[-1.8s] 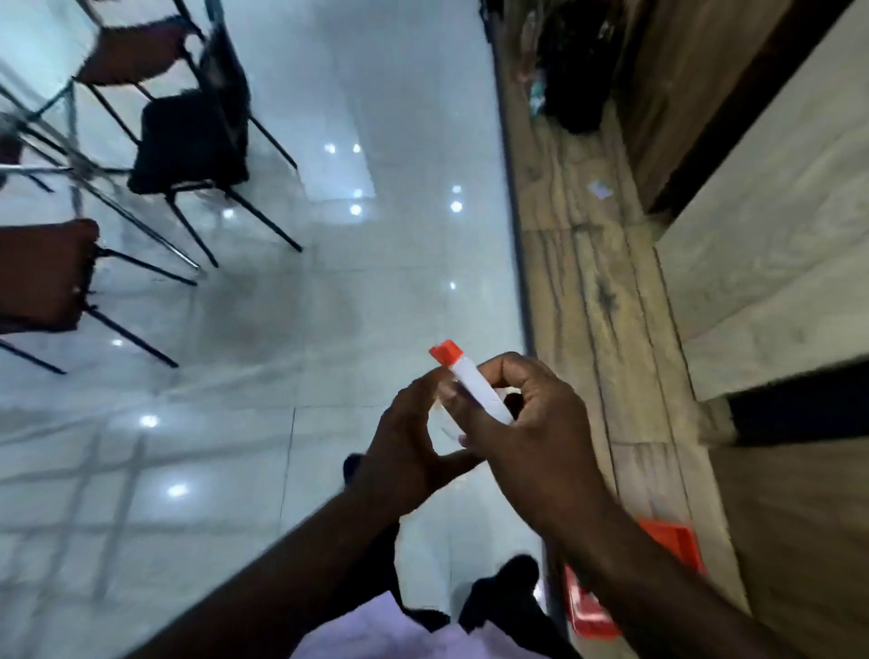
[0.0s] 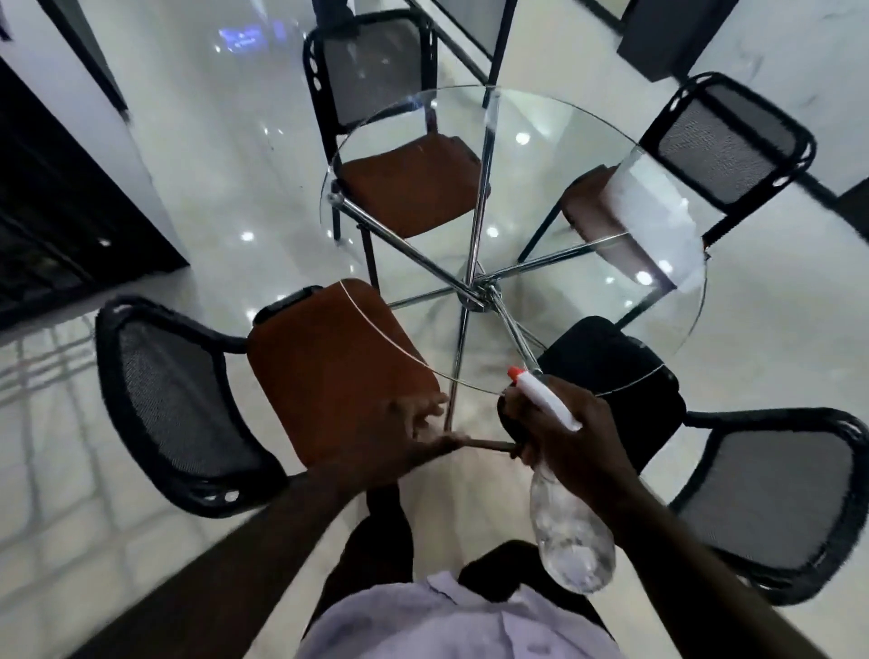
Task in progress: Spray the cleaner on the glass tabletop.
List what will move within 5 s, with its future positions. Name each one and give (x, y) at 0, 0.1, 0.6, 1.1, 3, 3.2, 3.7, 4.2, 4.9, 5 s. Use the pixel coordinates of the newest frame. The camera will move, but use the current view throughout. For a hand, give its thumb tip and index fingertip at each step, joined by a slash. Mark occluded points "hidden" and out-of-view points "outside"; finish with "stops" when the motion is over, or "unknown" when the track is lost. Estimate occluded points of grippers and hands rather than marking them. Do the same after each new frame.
clear spray bottle with white and red trigger: (559, 489) (566, 457) (577, 377) (580, 344) (541, 301) (559, 338) (615, 420) (655, 408) (686, 493) (690, 517)
left hand: (456, 415)/(442, 384) (436, 373)/(419, 343) (437, 396)/(405, 353) (427, 366)/(388, 333) (380, 299)/(363, 262) (389, 317)/(372, 280) (466, 389)/(468, 341) (488, 385)/(494, 342) (517, 419)/(521, 376) (528, 424)/(531, 385)
right hand: (508, 384)/(525, 412) (510, 372)/(531, 396) (518, 307)/(521, 320) (506, 307)/(522, 309) (505, 249)/(511, 263) (512, 296)/(524, 303) (565, 378)/(582, 388) (602, 352)/(624, 365) (654, 414)/(671, 435) (668, 429)/(685, 453)

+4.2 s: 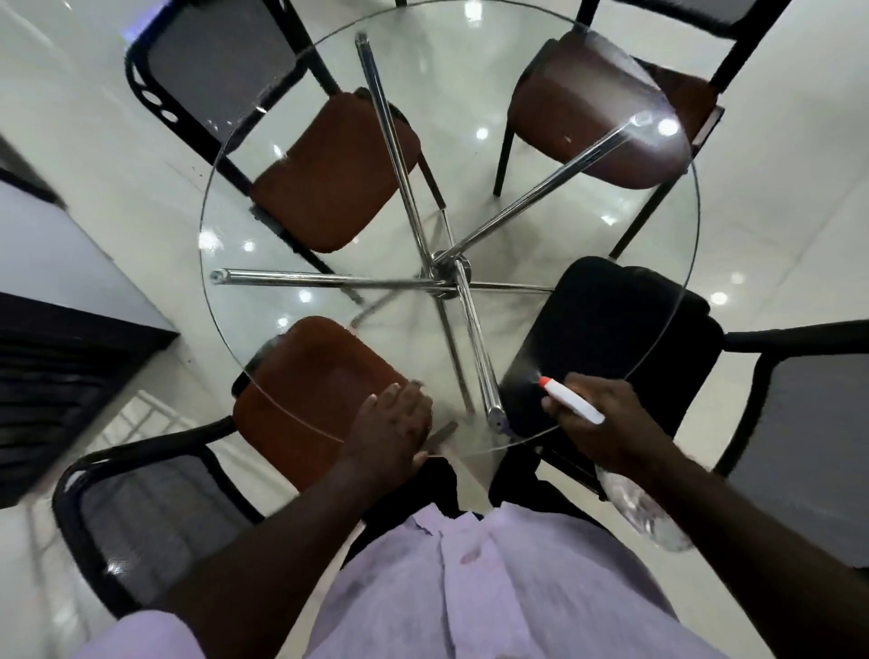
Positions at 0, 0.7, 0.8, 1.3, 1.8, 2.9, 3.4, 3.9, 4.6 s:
clear spray bottle with white and red trigger: (619, 470) (673, 587) (674, 640) outside hidden outside outside outside outside
left hand: (431, 458)/(429, 397) (466, 503)/(463, 441) (474, 514)/(473, 455) (798, 654)/(797, 606) outside outside outside outside (811, 146)/(765, 174)
right hand: (545, 398)/(572, 415) (618, 479)/(642, 510) (634, 511)/(656, 551) outside unknown

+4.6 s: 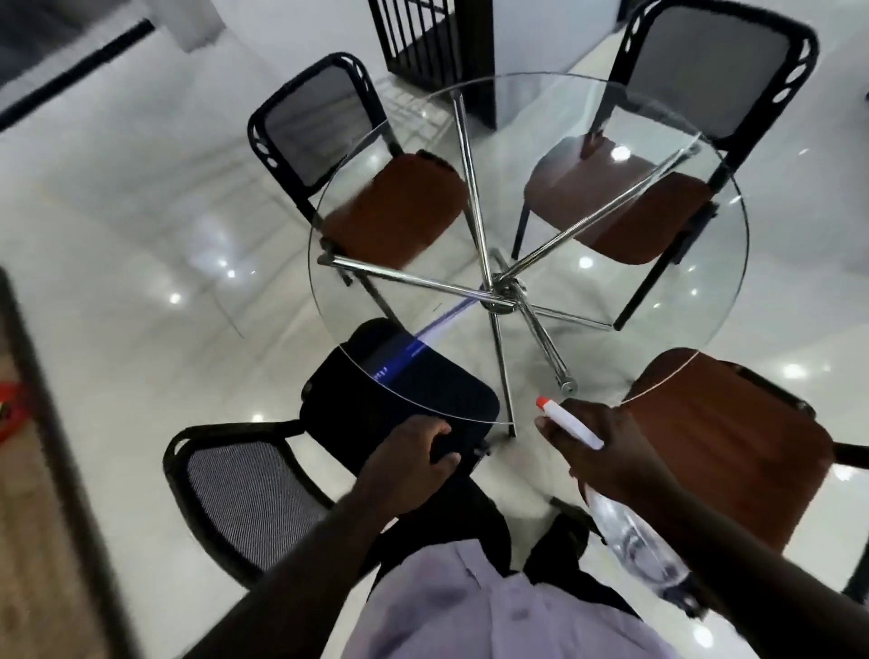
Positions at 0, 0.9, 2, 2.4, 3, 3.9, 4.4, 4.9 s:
clear spray bottle with white and red trigger: (618, 503) (454, 369) (783, 500) (693, 399) (593, 304) (712, 495) (775, 620) outside
left hand: (458, 456)/(447, 425) (425, 449)/(404, 388) (549, 466)/(536, 401) (516, 416)/(497, 359) (475, 359)/(464, 312) (523, 477)/(502, 434) (542, 486)/(535, 450) outside
right hand: (541, 419)/(556, 439) (400, 331)/(428, 341) (700, 415)/(705, 419) (620, 310)/(630, 335) (549, 248)/(556, 261) (648, 420)/(659, 443) (712, 511)/(728, 519) outside

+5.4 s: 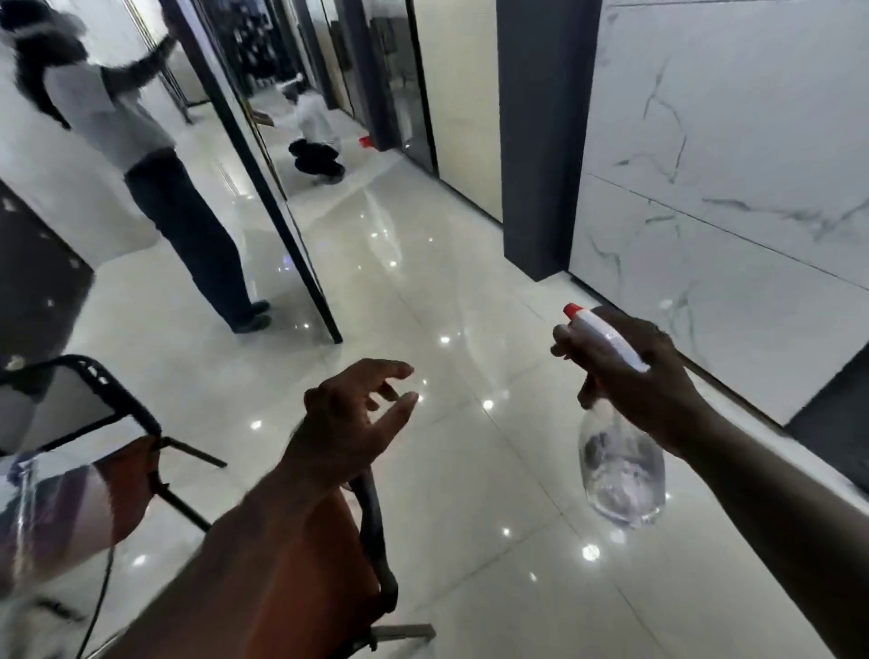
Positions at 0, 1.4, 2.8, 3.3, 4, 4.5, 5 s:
clear spray bottle with white and red trigger: (619, 428) (370, 186) (109, 318) (79, 363) (35, 430) (7, 395) outside
left hand: (420, 390)/(417, 365) (301, 236)/(293, 232) (96, 351)/(86, 359) (86, 443)/(98, 487) (118, 457)/(95, 500) (68, 453)/(33, 492) (63, 474)/(32, 517)
right hand: (570, 316)/(573, 337) (329, 163)/(334, 200) (65, 342)/(78, 349) unknown

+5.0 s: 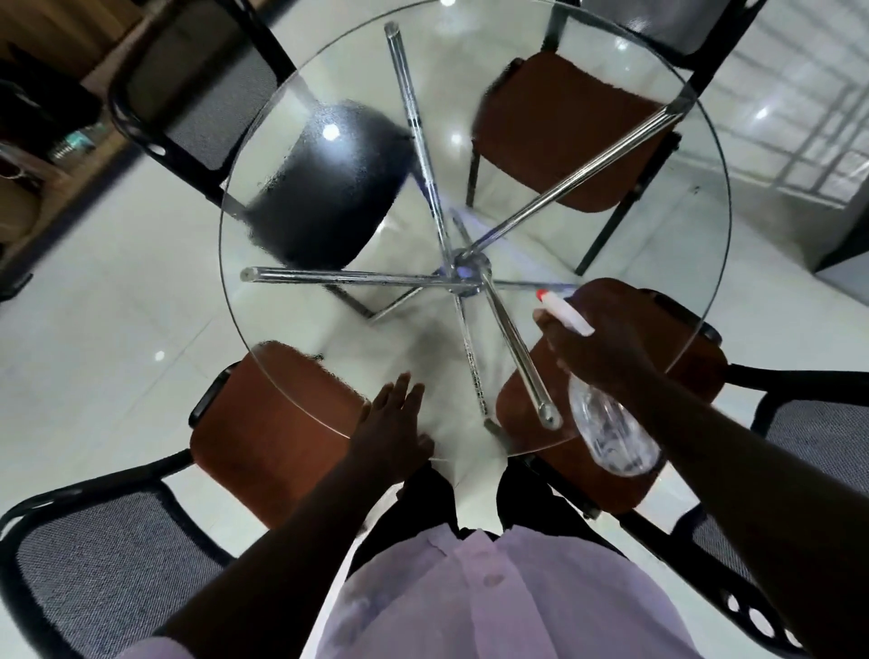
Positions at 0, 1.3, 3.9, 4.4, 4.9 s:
clear spray bottle with white and red trigger: (602, 394) (683, 443) (381, 567) outside outside
left hand: (428, 436)/(415, 378) (493, 362)/(487, 307) unknown
right hand: (535, 309)/(547, 332) (646, 349)/(658, 376) (314, 498)/(342, 499) outside unknown

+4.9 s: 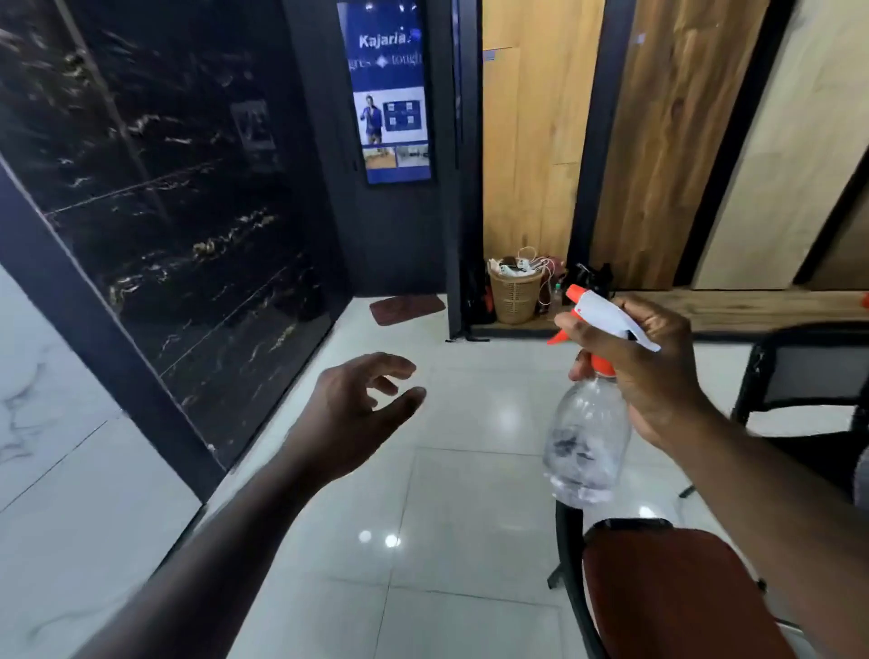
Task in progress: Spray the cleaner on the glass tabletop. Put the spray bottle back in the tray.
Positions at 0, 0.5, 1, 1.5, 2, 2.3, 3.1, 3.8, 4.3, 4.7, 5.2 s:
clear spray bottle with white and red trigger: (591, 410) (534, 287) (554, 213) (652, 177) (811, 165) (867, 168) outside outside outside outside outside
left hand: (420, 388)/(413, 370) (445, 251)/(444, 245) (504, 203)/(506, 203) (630, 169)/(632, 173) (774, 158)/(778, 159) (826, 164)/(828, 165) outside outside outside outside outside
right hand: (566, 323)/(576, 321) (519, 237)/(524, 238) (548, 194)/(546, 194) (664, 161)/(663, 160) (820, 154)/(818, 154) outside outside outside outside outside outside

